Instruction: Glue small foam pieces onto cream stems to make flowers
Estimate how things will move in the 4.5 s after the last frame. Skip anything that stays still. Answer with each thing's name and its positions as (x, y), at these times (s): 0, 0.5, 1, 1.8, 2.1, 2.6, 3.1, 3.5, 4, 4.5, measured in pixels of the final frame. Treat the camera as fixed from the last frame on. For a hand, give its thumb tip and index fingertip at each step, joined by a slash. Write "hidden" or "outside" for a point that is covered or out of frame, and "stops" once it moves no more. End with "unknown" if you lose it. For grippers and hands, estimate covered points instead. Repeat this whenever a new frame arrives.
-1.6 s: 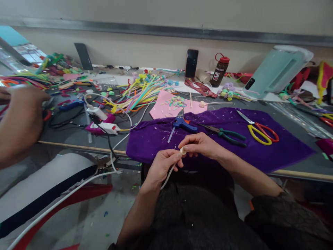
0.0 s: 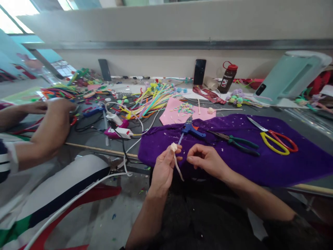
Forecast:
cream flower on a cream stem: (174, 148) (174, 145) (176, 146) (180, 150) (182, 152) (186, 146) (184, 148) (186, 147) (187, 142) (183, 144)
left hand: (174, 151)/(178, 150) (172, 150)/(181, 148) (179, 151)/(182, 149) (184, 155)/(185, 154) (185, 157)/(185, 157) (185, 156)/(192, 152) (187, 154)/(191, 153) (189, 152)/(191, 152) (186, 150)/(193, 147) (187, 150)/(190, 147)
right hand: (188, 160)/(189, 159) (177, 161)/(176, 165) (182, 160)/(181, 166) (183, 166)/(185, 172) (184, 167)/(186, 175) (192, 164)/(189, 169) (192, 165)/(188, 170) (190, 163)/(187, 168) (191, 156)/(186, 162) (188, 158)/(184, 164)

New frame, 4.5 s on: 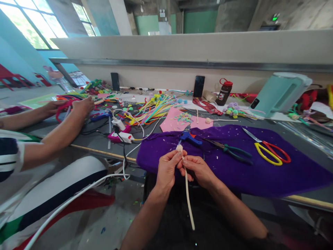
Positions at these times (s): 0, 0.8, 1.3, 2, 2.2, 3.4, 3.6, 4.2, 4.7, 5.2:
cream flower on a cream stem: (180, 149) (170, 147) (175, 149) (174, 151) (174, 152) (175, 153) (174, 153) (176, 155) (175, 154) (170, 156)
green-handled long-nose pliers: (225, 148) (225, 148) (227, 148) (224, 149) (225, 147) (238, 153) (226, 167) (210, 157) (204, 155) (207, 175)
left hand: (182, 154)/(186, 152) (172, 152)/(174, 151) (177, 155)/(179, 155) (176, 156)/(179, 156) (177, 157)/(179, 157) (177, 157)/(180, 158) (176, 157)/(179, 157) (178, 159)/(182, 160) (176, 160)/(180, 160) (171, 160)/(175, 159)
right hand: (183, 162)/(179, 167) (226, 158)/(221, 159) (233, 156)/(231, 146) (231, 160)/(230, 155) (236, 155)/(231, 153) (241, 169)/(240, 165) (231, 187)/(230, 182) (218, 184)/(205, 169) (205, 176)/(205, 174) (219, 197)/(217, 195)

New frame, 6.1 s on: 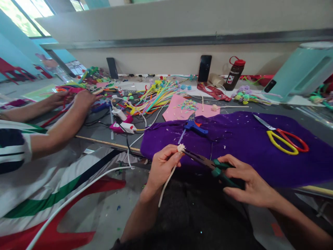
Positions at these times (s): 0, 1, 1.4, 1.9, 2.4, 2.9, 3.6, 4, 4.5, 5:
green-handled long-nose pliers: (215, 167) (215, 168) (215, 168) (217, 172) (218, 173) (220, 173) stops
right hand: (228, 189)/(227, 186) (229, 189)/(232, 191) (229, 188)/(232, 189) (229, 193)/(227, 193) (237, 189)/(228, 195) (234, 197)/(235, 199) (234, 196)/(235, 198) (234, 197)/(235, 198) (236, 196)/(235, 199) (242, 188)/(236, 195)

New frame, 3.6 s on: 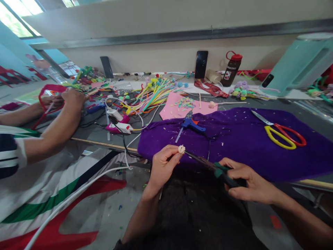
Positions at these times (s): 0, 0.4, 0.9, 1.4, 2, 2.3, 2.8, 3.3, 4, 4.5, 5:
right hand: (231, 194)/(232, 195) (232, 194)/(233, 196) (233, 194)/(233, 196) (239, 185)/(234, 193) (237, 194)/(236, 196) (230, 197)/(230, 199) (228, 191)/(230, 194) (228, 190)/(231, 194) (226, 188)/(231, 191) (227, 189)/(236, 194) (229, 182)/(229, 191)

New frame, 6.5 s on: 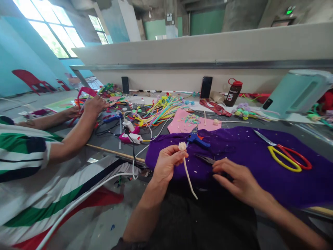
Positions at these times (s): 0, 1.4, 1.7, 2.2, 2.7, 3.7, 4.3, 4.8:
cream flower on a cream stem: (183, 147) (189, 147) (189, 147) (190, 147) (183, 148) (192, 154) stops
green-handled long-nose pliers: (212, 162) (220, 164) (220, 164) (220, 164) (224, 166) (226, 176) (227, 177) (228, 179)
left hand: (185, 152)/(184, 153) (189, 152)/(190, 153) (189, 152)/(189, 153) (189, 152)/(190, 152) (184, 152)/(185, 154) (191, 159)/(191, 161) (192, 162)/(193, 162) (191, 162)/(193, 161)
right hand: (218, 178)/(214, 176) (187, 163)/(185, 169) (187, 167)/(184, 170) (234, 177)/(230, 162) (236, 179)/(227, 166) (240, 197)/(243, 197) (240, 198)/(244, 198) (242, 201)/(243, 206)

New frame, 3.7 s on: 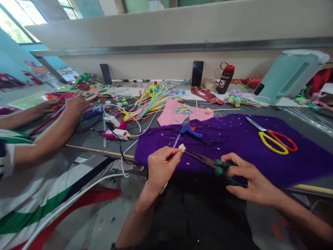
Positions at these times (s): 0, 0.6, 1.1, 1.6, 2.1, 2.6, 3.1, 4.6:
green-handled long-nose pliers: (218, 167) (219, 167) (219, 171) (221, 171) (223, 174) (219, 173) (219, 173) (227, 178)
right hand: (231, 187)/(234, 186) (231, 187)/(235, 187) (233, 192)/(234, 195) (236, 192)/(236, 196) (238, 201)/(244, 202) (230, 197)/(240, 201) (230, 197)/(239, 201) (242, 207)/(249, 209)

